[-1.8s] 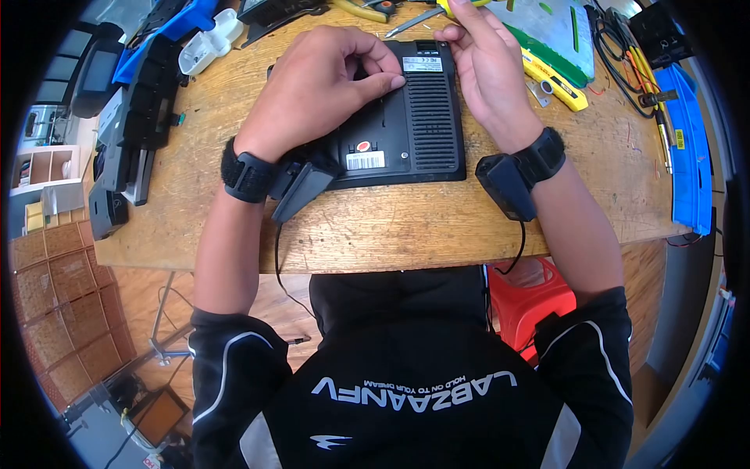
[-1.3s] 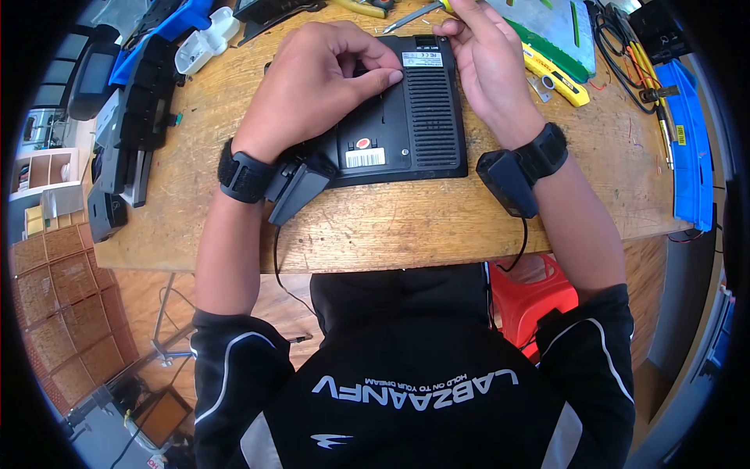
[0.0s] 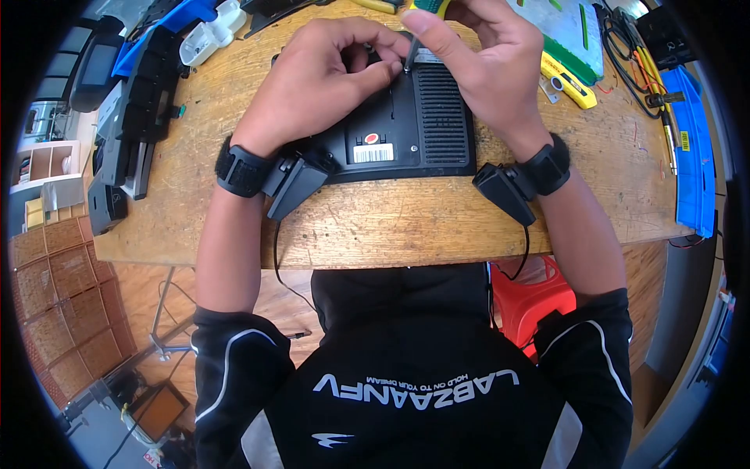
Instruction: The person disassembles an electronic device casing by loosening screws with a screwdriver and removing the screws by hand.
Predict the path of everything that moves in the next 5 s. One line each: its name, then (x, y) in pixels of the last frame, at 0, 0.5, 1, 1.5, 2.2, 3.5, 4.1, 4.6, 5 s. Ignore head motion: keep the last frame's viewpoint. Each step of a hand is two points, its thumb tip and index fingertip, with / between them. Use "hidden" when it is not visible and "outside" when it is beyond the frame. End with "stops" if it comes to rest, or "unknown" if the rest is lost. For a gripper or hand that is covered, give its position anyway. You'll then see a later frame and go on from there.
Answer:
green and yellow screwdriver: (425, 7) (407, 14) (399, 15) (402, 13) stops
left hand: (391, 71)/(399, 55) (408, 59)/(403, 42) (402, 55)/(399, 42) (407, 50)/(402, 33) (396, 53)/(392, 38) (407, 55)/(401, 38) (395, 48)/(388, 46) (400, 50)/(399, 48) (395, 52)/(398, 44)
right hand: (406, 19)/outside (403, 31)/(396, 1) (409, 22)/outside (423, 15)/outside (396, 31)/outside (419, 20)/outside (400, 28)/outside (408, 23)/outside (395, 33)/outside

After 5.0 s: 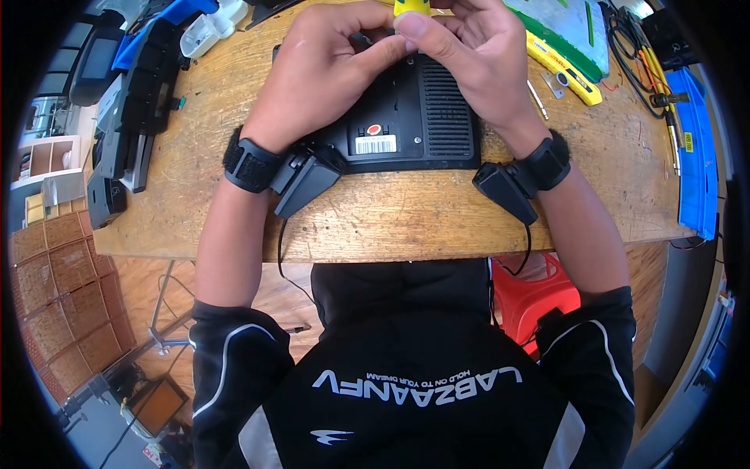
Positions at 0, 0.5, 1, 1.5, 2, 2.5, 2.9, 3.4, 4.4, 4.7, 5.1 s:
green and yellow screwdriver: (411, 7) (416, 8) (406, 8) (399, 17) (401, 16) (403, 14) (407, 7) (400, 9) outside (390, 9) (347, 8)
small silver screw: (411, 61) (413, 62) (411, 63) hidden hidden hidden hidden hidden (243, 22) (236, 46) (224, 50)
left hand: (400, 42)/(403, 35) (405, 46)/(403, 30) (408, 41)/(406, 40) (406, 36)/(404, 33) (413, 34)/(407, 34) (420, 27)/(415, 31) (411, 33)/(400, 35) (418, 52)/(398, 47) (240, 24)/(242, 16) (235, 47)/(229, 42) (292, 37)/(305, 18)
right hand: (400, 22)/outside (403, 17)/outside (407, 11)/outside (401, 11)/outside (404, 5)/outside (393, 18)/outside (408, 6)/outside (402, 14)/outside outside (390, 13)/outside (348, 20)/outside

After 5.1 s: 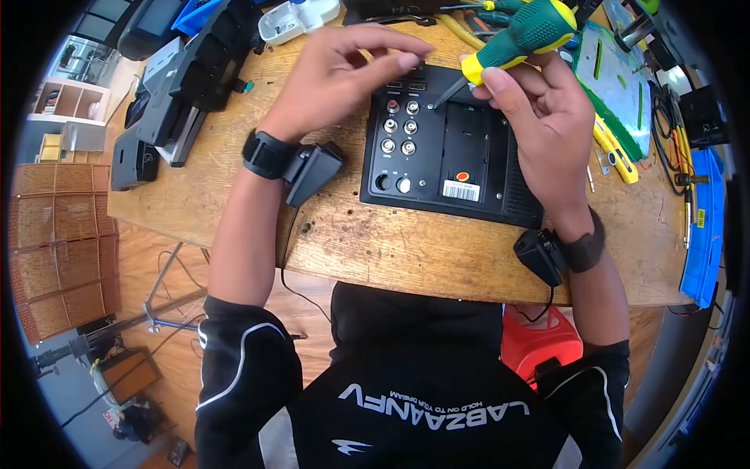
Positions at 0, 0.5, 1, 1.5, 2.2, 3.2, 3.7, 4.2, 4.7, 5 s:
green and yellow screwdriver: (483, 62) (455, 52) (434, 48) (434, 46) (438, 50) (432, 61) (433, 63) (441, 59) (435, 60) (433, 63)
left hand: (409, 63)/(422, 48) (433, 95)/(438, 87) (438, 98)/(424, 84) (445, 93)/(430, 81) (436, 89)/(428, 76) (430, 89)/(426, 73) (432, 92)/(433, 75) (432, 96)/(431, 82) (431, 97)/(422, 82) (429, 106)/(437, 91)
right hand: (486, 77)/(489, 51) (463, 66)/(458, 36) (451, 67)/(435, 38) (439, 73)/(436, 30) (441, 79)/(434, 36) (442, 69)/(420, 36) (445, 67)/(419, 40) (444, 74)/(419, 39) (443, 68)/(425, 30) (451, 59)/(421, 36)

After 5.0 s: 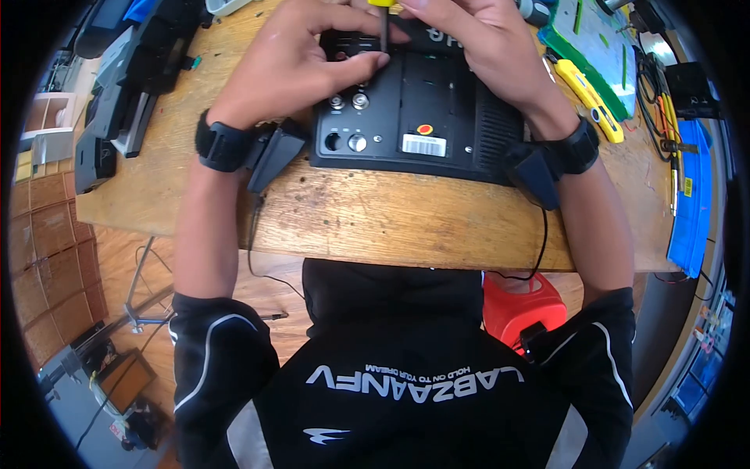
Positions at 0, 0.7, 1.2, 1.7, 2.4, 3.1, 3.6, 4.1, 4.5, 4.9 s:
green and yellow screwdriver: (382, 5) (396, 9) (405, 12) outside outside outside outside outside outside outside
left hand: (382, 54)/(391, 38) (398, 54)/(401, 17) (376, 61)/(377, 43) (391, 55)/(372, 42) (395, 51)/(370, 38) (379, 39)/(364, 34) (238, 17)/(233, 15) (250, 19)/(247, 10) outside/(199, 12) (347, 53)/(362, 5)
right hand: outside (384, 19)/outside outside outside outside outside outside outside outside outside

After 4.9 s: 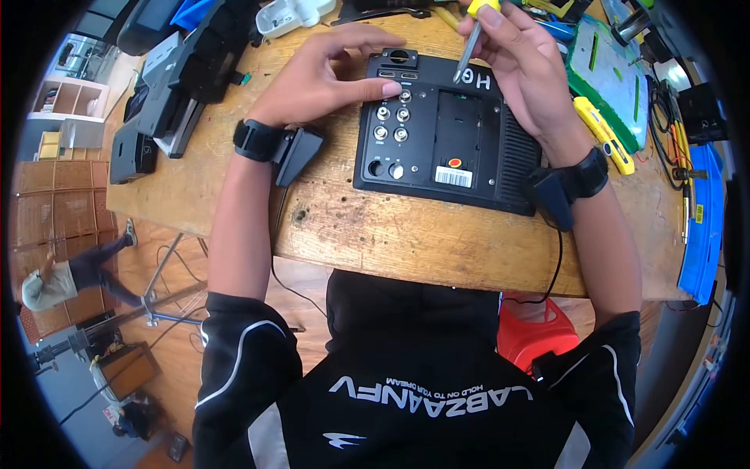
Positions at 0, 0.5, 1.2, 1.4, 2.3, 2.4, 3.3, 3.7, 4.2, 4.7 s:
green and yellow screwdriver: (483, 8) (508, 26) (471, 100) (467, 101) (474, 105) (472, 110) (461, 112) (447, 93) (463, 100) (464, 99)
left hand: (391, 89)/(404, 45) (403, 71)/(401, 50) (400, 42)/(390, 23) (387, 45)/(392, 29) (437, 154)/(439, 131) (430, 155)/(427, 130) (431, 151)/(438, 131) (425, 146)/(413, 131) (431, 147)/(405, 137) (432, 150)/(405, 140)
right hand: (482, 13)/outside (497, 43)/(483, 22) (438, 137)/(445, 88) (437, 142)/(440, 91) (438, 140)/(444, 85) (435, 142)/(438, 80) (441, 152)/(445, 73) (441, 147)/(454, 64) (437, 146)/(452, 74) (443, 141)/(452, 80)

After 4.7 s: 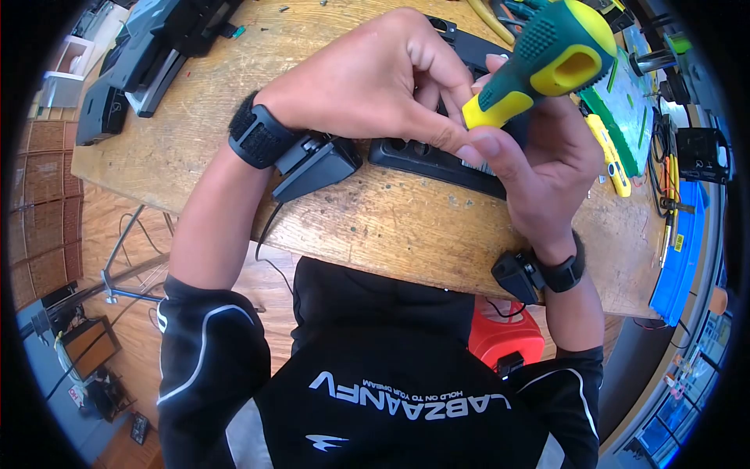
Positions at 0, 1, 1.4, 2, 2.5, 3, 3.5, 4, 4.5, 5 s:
green and yellow screwdriver: (507, 94) (511, 104) (495, 99) (556, 91) (606, 73) (602, 70) (596, 75) (575, 104) (568, 115) (579, 129)
left hand: (460, 142)/(430, 125) (457, 141)/(452, 123) (457, 142)/(429, 116) (438, 142)/(452, 133) outside (295, 2)/outside (308, 3)/outside outside outside outside
right hand: (474, 134)/(497, 71) (464, 147)/(496, 60) (468, 143)/(499, 57) (550, 115)/(540, 40) (616, 83)/(601, 49) (610, 78)/(595, 50) (604, 80)/(593, 51) (569, 122)/(562, 75) (568, 136)/(556, 83) (562, 147)/(569, 101)

